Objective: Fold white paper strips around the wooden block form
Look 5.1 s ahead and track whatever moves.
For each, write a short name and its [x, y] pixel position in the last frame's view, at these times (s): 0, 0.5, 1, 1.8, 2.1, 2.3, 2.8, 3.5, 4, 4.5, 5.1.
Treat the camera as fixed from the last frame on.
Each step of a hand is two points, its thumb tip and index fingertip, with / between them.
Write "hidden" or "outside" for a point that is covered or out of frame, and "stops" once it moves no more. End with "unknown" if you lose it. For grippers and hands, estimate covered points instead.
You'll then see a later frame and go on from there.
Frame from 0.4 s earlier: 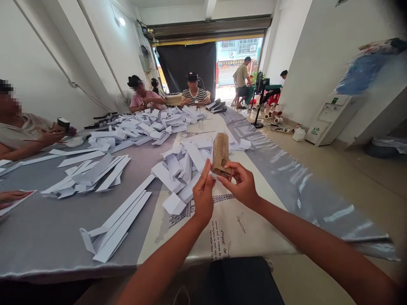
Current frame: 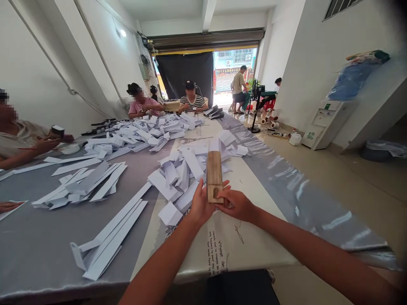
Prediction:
wooden block form: [215, 176] [204, 196] [222, 174] [229, 172] [229, 172] [228, 172] [217, 199] [227, 206] stops
white paper strip: [214, 148] [198, 161] [216, 193] hidden hidden hidden [214, 163] [231, 170] [239, 171] [243, 173] [244, 175]
left hand: [204, 178]/[223, 179] [192, 173]/[208, 168] [209, 178]/[228, 178] [221, 192]/[221, 180] [222, 193]/[222, 183] [223, 191]/[222, 177] [220, 210]/[226, 202] [230, 214]/[231, 209] [231, 215]/[232, 213] stops
right hand: [219, 205]/[218, 200] [215, 225]/[214, 223] [223, 197]/[227, 189] [228, 193]/[233, 184] [228, 193]/[233, 185] [227, 191]/[232, 182] [225, 234]/[222, 231] [246, 186]/[237, 186] [238, 178]/[229, 180] [243, 177]/[239, 170] [246, 178]/[236, 174]

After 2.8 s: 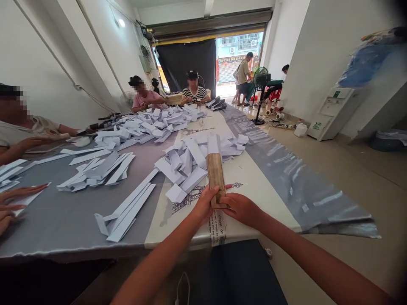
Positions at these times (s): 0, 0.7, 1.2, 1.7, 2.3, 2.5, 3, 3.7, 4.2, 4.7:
wooden block form: [216, 180] [225, 186] [227, 186] [227, 187] [225, 187] [226, 187] [225, 184] [227, 185] [227, 187] [224, 189]
white paper strip: [213, 148] [229, 153] [236, 155] [240, 156] [240, 157] [241, 158] [236, 153] [239, 153] [245, 154] [233, 164]
left hand: [218, 188]/[224, 183] [227, 191]/[229, 188] [228, 192]/[230, 192] [228, 193]/[231, 191] [227, 194]/[228, 190] [227, 194]/[228, 191] [226, 193]/[227, 191] [227, 194]/[226, 192] [227, 193]/[229, 191] [224, 190]/[227, 191]
right hand: [223, 208]/[220, 206] [242, 168]/[235, 169] [235, 161]/[227, 163] [240, 159]/[237, 154] [241, 160]/[233, 157] [235, 164]/[231, 161] [232, 163]/[229, 163] [242, 158]/[247, 151] [244, 161]/[241, 158] [235, 167]/[230, 157]

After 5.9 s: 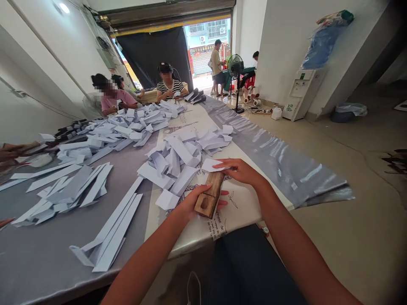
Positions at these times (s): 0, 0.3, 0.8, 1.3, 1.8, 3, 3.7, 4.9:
wooden block form: [211, 192] [205, 203] [206, 202] [204, 202] [202, 201] [203, 201] [196, 198] [192, 213]
white paper strip: [213, 166] [207, 174] [204, 174] [205, 173] [204, 173] [208, 180] [205, 192] [207, 208]
left hand: [211, 185]/[222, 185] [207, 179]/[220, 185] [206, 176]/[215, 178] [203, 174]/[216, 179] [203, 174]/[214, 180] [198, 174]/[218, 186] [194, 173]/[210, 184] [211, 188]/[220, 211]
right hand: [224, 170]/[214, 167] [216, 181]/[206, 177] [219, 172]/[211, 169] [221, 170]/[218, 175] [219, 171]/[213, 171] [209, 166]/[208, 169] [212, 178]/[201, 170] [228, 196]/[220, 199]

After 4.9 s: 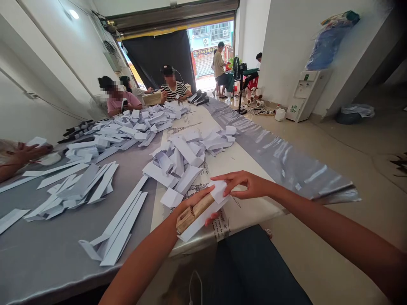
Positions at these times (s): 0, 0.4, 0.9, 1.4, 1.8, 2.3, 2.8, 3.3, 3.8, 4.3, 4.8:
wooden block form: [196, 211] [203, 211] [205, 214] [204, 216] [203, 215] [199, 212] [214, 198] [226, 195] [232, 187] [235, 196] [237, 195]
white paper strip: [211, 206] [215, 195] [217, 195] [219, 197] [218, 198] [215, 199] [202, 173] [215, 197] [225, 195] [231, 204] [234, 201]
left hand: [215, 187]/[223, 210] [211, 182]/[223, 205] [213, 184]/[228, 204] [216, 187]/[223, 209] [215, 186]/[222, 208] [213, 184]/[220, 208] [205, 175]/[217, 178] [205, 174]/[210, 173] [215, 183]/[214, 168] [207, 179]/[212, 175] [207, 182]/[208, 180]
right hand: [231, 195]/[224, 197] [224, 187]/[226, 186] [228, 181]/[230, 190] [225, 184]/[231, 192] [225, 182]/[230, 192] [222, 178]/[230, 188] [210, 191]/[210, 171] [224, 182]/[217, 177] [233, 189]/[230, 181] [227, 188]/[219, 195] [229, 187]/[218, 195]

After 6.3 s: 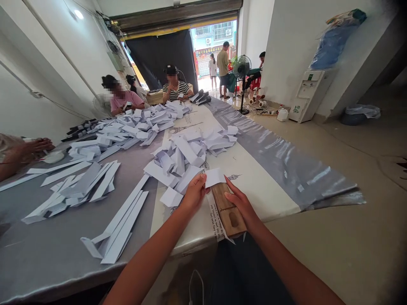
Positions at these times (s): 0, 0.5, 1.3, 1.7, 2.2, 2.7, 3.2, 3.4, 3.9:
wooden block form: [226, 206] [226, 205] [228, 208] [230, 210] [216, 211] [212, 202] [217, 208] stops
white paper strip: [214, 178] [214, 176] [215, 177] [215, 180] [209, 181] [205, 176] [205, 195] [205, 197] [206, 190]
left hand: [208, 175]/[209, 182] [210, 179]/[207, 187] [209, 179]/[207, 177] [205, 174]/[207, 181] [204, 173]/[222, 177] [199, 172]/[216, 177] [203, 175]/[214, 179] [203, 176]/[211, 177] [202, 175]/[215, 181]
right hand: [226, 192]/[225, 176] [226, 192]/[226, 176] [227, 195]/[225, 177] [228, 196]/[224, 178] [217, 199]/[218, 180] [216, 185]/[212, 177] [202, 169]/[198, 175] [200, 168]/[198, 176] [202, 173]/[201, 179]

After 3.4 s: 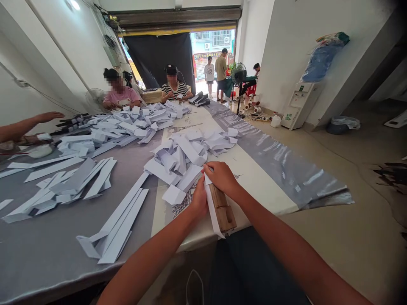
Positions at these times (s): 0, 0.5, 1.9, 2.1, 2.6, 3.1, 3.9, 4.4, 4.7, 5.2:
wooden block form: [221, 206] [222, 204] [211, 204] [214, 202] [216, 200] [215, 199] [214, 199] [217, 198] [218, 198] [220, 198]
white paper strip: [209, 194] [211, 188] [211, 177] [212, 176] [212, 176] [210, 177] [212, 180] [211, 179] stops
left hand: [207, 174]/[215, 175] [207, 173]/[219, 179] [206, 171]/[219, 179] [209, 173]/[218, 179] [207, 172]/[219, 180] [206, 171]/[219, 179] [207, 172]/[223, 181] [206, 173]/[222, 180] [206, 173]/[221, 181] [207, 173]/[221, 178]
right hand: [205, 165]/[203, 174] [207, 170]/[205, 177] [209, 166]/[202, 171] [209, 167]/[203, 172] [212, 167]/[215, 175] [211, 168]/[212, 176] [213, 173]/[213, 178] [215, 173]/[219, 180] stops

